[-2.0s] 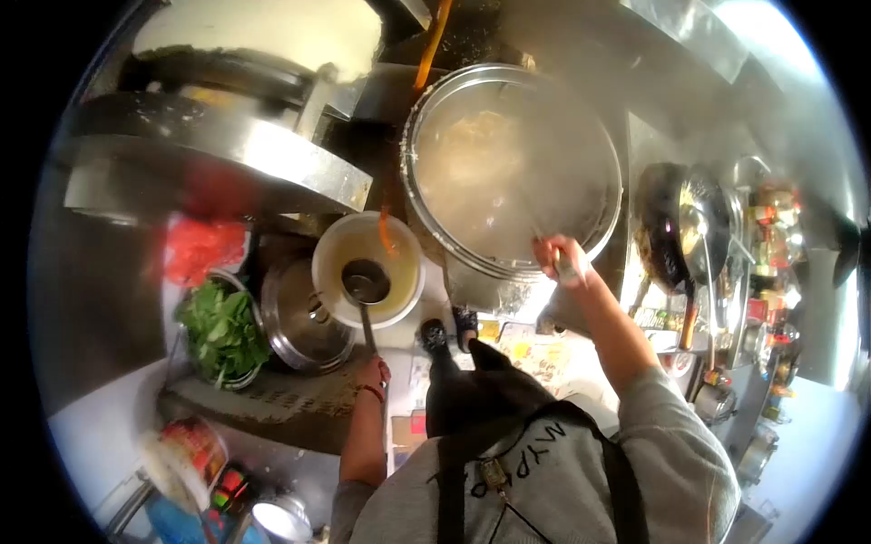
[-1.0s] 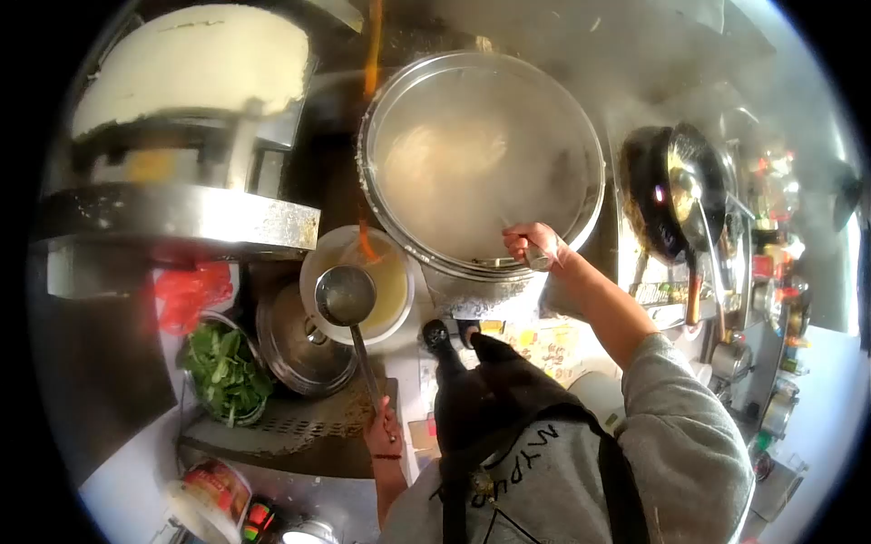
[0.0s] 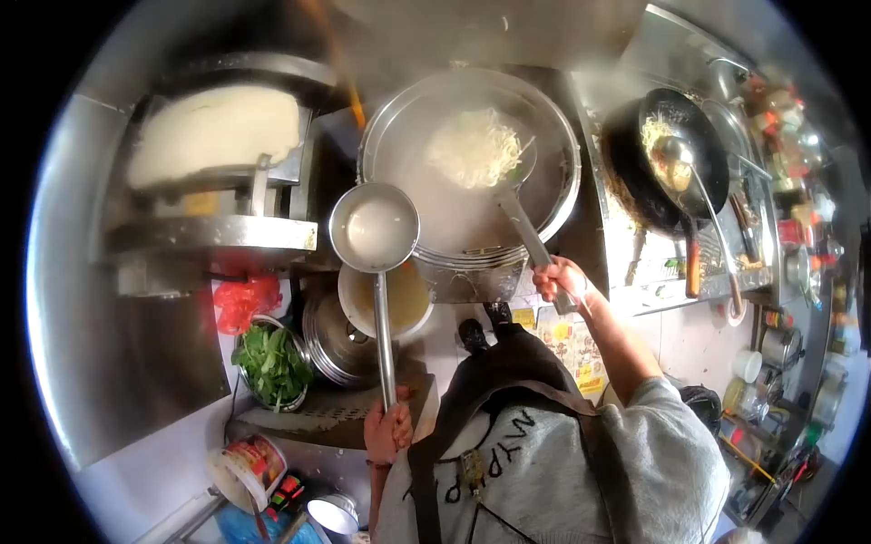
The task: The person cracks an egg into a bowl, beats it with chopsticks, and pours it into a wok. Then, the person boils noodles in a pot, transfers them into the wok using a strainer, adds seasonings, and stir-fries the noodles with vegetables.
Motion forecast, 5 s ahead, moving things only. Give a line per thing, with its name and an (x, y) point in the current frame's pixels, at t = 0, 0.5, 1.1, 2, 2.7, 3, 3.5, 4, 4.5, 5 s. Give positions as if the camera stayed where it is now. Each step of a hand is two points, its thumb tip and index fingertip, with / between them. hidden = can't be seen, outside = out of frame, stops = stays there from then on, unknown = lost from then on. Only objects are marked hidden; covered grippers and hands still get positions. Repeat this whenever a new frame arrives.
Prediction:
long-handled steel water scoop: (374, 227) (384, 190) (424, 180) (396, 137) (440, 105) (445, 127) (444, 141) (448, 143) (440, 151) (433, 155)
long-handled mesh strainer: (483, 150) (493, 164) (481, 164) (459, 161) (500, 219) (504, 221) stops
batch of noodles: (475, 148) (495, 160) (492, 152) (449, 155) (495, 209) stops
left hand: (396, 406)/(402, 390) (389, 346)/(396, 336) (428, 290)/(423, 296) (388, 306)/(378, 285) (367, 332)/(348, 303) (381, 339)/(363, 313) (389, 347)/(371, 321) (390, 353)/(372, 329) (388, 355)/(368, 330) (379, 357)/(364, 333)
right hand: (540, 272)/(541, 272) (555, 312)/(560, 314) (588, 354)/(591, 347) (537, 323)/(529, 321) (556, 390)/(553, 382) (565, 390)/(560, 383) stops

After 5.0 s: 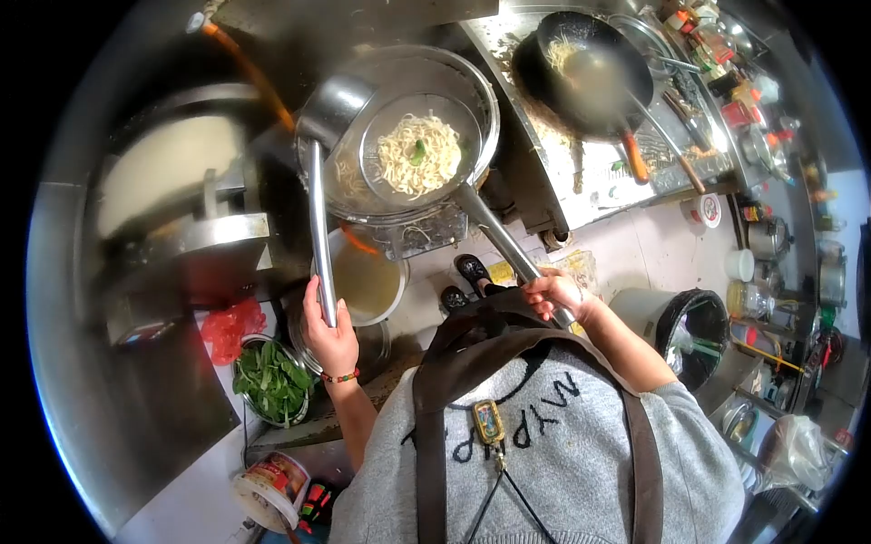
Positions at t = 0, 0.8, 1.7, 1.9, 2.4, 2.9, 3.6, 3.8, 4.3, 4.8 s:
long-handled steel water scoop: (335, 109) (321, 116) (327, 104) (321, 104) (320, 103) (310, 123) (285, 191) (300, 257) (354, 284) (365, 288)
long-handled mesh strainer: (421, 148) (417, 149) (432, 148) (466, 108) (642, 29) (695, 63) (393, 151) (375, 164) (393, 135) (408, 121)
batch of noodles: (418, 155) (420, 154) (426, 157) (466, 121) (593, 55) (582, 71) stops
left hand: (336, 302)/(314, 279) (332, 306)/(311, 284) (331, 297)/(308, 275) (331, 293)/(306, 274) (338, 275)/(318, 258) (327, 288)/(311, 273) (351, 364)/(338, 353) (380, 408)/(372, 400) (369, 340)/(369, 346) (380, 320)/(382, 320)
right hand: (528, 288)/(530, 288) (527, 285)/(527, 285) (521, 276)/(518, 277) (602, 285)/(587, 276) (661, 185)/(663, 184) (690, 189)/(682, 182) (476, 202)/(483, 209) (453, 204)/(461, 202) (518, 226)/(504, 229) (519, 254)/(514, 252)

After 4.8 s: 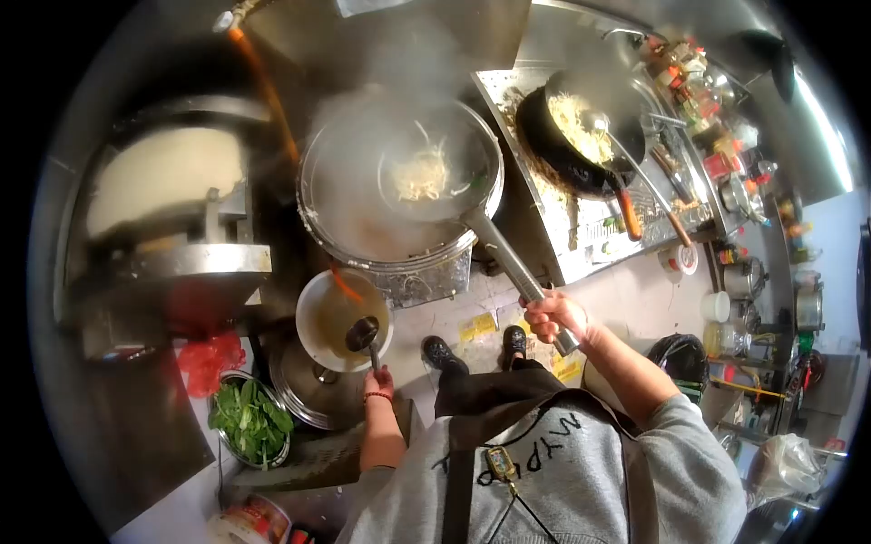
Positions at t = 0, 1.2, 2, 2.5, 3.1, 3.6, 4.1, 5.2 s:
long-handled steel water scoop: (362, 335) (382, 312) (382, 312) (382, 312) hidden hidden hidden hidden
long-handled mesh strainer: (435, 170) (659, 110) (727, 124) (705, 113) (434, 162) (434, 169) (434, 176) (434, 176)
dark sauce bottle: hidden hidden hidden hidden hidden (721, 132) (691, 119) (714, 122)
left hand: (372, 367)/(374, 368) (467, 392)/(463, 388) (478, 363)/(472, 359) (460, 350)/(455, 343) (479, 362)/(477, 360) (590, 318)/(583, 318) (616, 328)/(608, 327) (651, 282)/(644, 280)
right hand: (536, 309)/(530, 307) (706, 260)/(704, 241) (734, 279)/(732, 270) (719, 282)/(720, 271) (546, 244)/(536, 222) (710, 129)/(726, 140) (696, 124)/(698, 110) (713, 119)/(715, 116)

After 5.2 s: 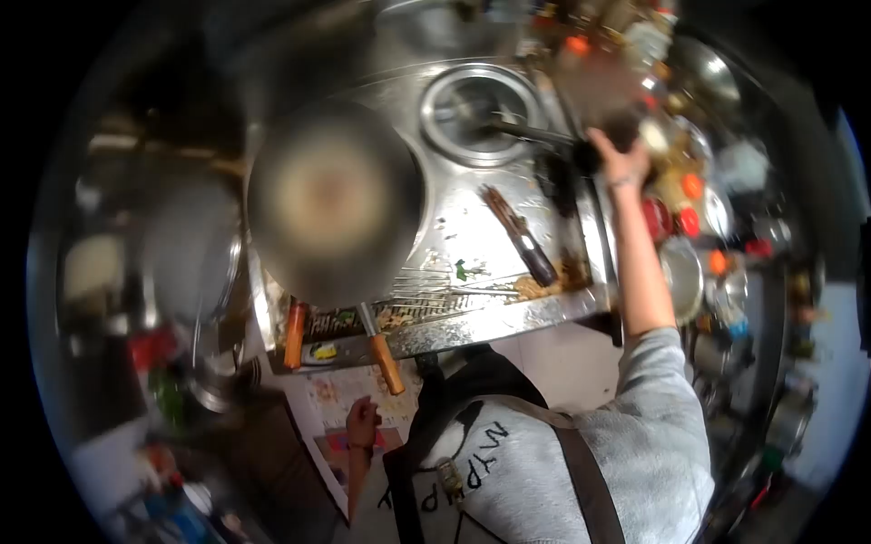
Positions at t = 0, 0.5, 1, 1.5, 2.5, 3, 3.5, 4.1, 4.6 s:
black wok with wooden handle: (329, 197) (329, 197) (323, 208) (309, 224) (299, 235) (299, 222) (295, 228) (284, 266) (294, 239)
steel wok ladle with wooden grip: (327, 193) (327, 193) (322, 208) (324, 217) (320, 217) (286, 213) (307, 234) (307, 146) (279, 148)
dark sauce bottle: (612, 139) (634, 158) stops
batch of noodles: (327, 197) (327, 197) (327, 197) (324, 219) (316, 226) (317, 211) (302, 230) (293, 232) (316, 217)
left hand: (370, 406)/(370, 397) (309, 402)/(315, 395) (325, 343)/(339, 335) (323, 377)/(325, 381) (315, 380)/(317, 383) (319, 351)/(318, 358) (325, 363)/(324, 364) (326, 403)/(327, 406) (395, 420)/(398, 418)
right hand: (595, 133)/(615, 124) (558, 176)/(580, 168) (380, 338)/(382, 310) (472, 308)/(467, 283) (465, 314)/(456, 285) (403, 334)/(405, 310) (426, 382)/(422, 355) (484, 330)/(483, 302) (430, 356)/(427, 340)

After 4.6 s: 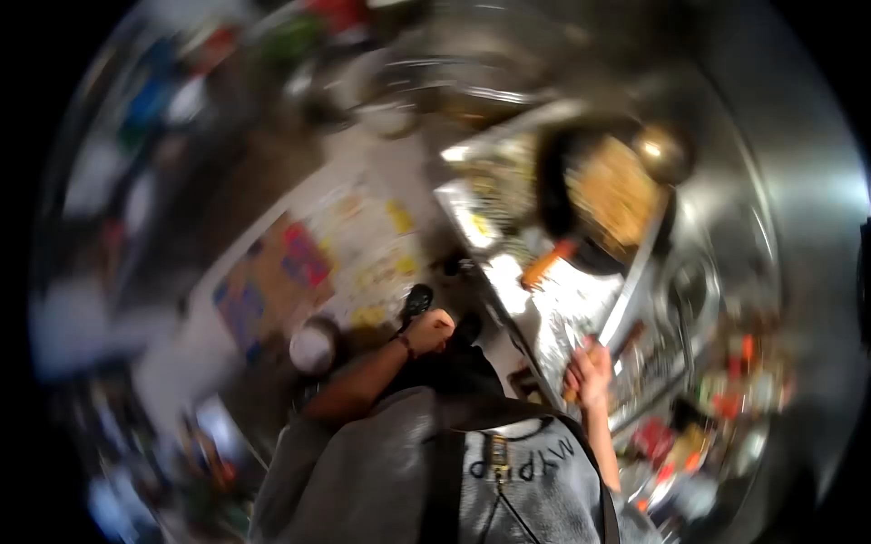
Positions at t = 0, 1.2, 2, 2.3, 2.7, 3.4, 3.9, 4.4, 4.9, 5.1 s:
black wok with wooden handle: (615, 193) (615, 193) (615, 193) (615, 193) (615, 193) (615, 193) (639, 198) (626, 202) (630, 188) (632, 187)
steel wok ladle with wooden grip: (661, 152) (220, 516) (222, 515) (211, 510) (207, 498) (624, 183) (661, 182) (608, 225) (599, 200) (603, 172)
batch of noodles: (612, 193) (612, 193) (612, 193) (612, 193) (612, 193) (612, 193) (626, 197) (607, 215) (618, 195) (621, 193)
left hand: (450, 329)/(450, 330) (279, 517)/(285, 520) (275, 515)/(277, 520) (294, 494)/(298, 495) (328, 395)/(332, 390) (367, 280)/(368, 277) (558, 269)/(560, 275) (542, 273)/(533, 274) (548, 255)/(541, 252) (548, 257)/(543, 252)
right hand: (573, 352)/(580, 343) (252, 445)/(246, 442) (258, 490)/(261, 485) (249, 488)/(251, 485) (251, 442)/(258, 442) (547, 408)/(559, 395) (613, 301)/(614, 302) (644, 400)/(656, 381) (609, 393)/(621, 373) (582, 360)/(596, 341)

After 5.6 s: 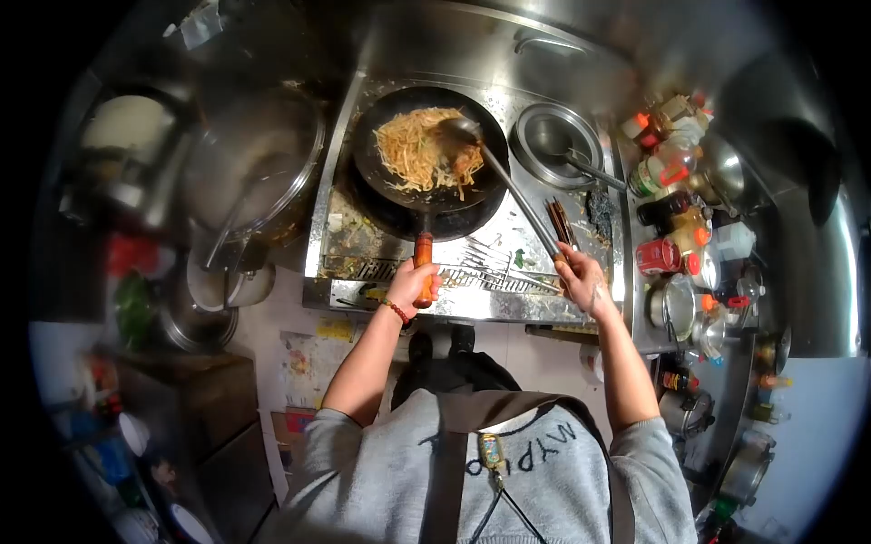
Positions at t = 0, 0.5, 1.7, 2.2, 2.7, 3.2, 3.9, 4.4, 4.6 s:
black wok with wooden handle: (430, 148) (420, 178) (430, 166) (429, 156) (422, 171) (433, 157) stops
steel wok ladle with wooden grip: (460, 133) (439, 212) (443, 184) (469, 112) (438, 206) (438, 119) (439, 131) stops
dark sauce bottle: (664, 208) (664, 208) (664, 208) (664, 208) (664, 208) (664, 208) (669, 205) (651, 176) (571, 147)
batch of noodles: (426, 148) (416, 192) (430, 185) (425, 163) (424, 192) (426, 164) (430, 156) stops
left hand: (438, 266)/(433, 265) (418, 309)/(414, 311) (419, 283)/(415, 290) (432, 267)/(427, 270) (409, 302)/(406, 305) (422, 264)/(427, 271) (434, 358)/(436, 362) (417, 402)/(423, 404) (413, 379)/(414, 381)
right hand: (551, 262)/(552, 241) (595, 327)/(589, 297) (588, 279)/(583, 257) (535, 265)/(538, 251) (593, 308)/(587, 282) (552, 271)/(553, 252) (664, 197)/(686, 216) (640, 174)/(653, 168) (572, 163)/(582, 142)

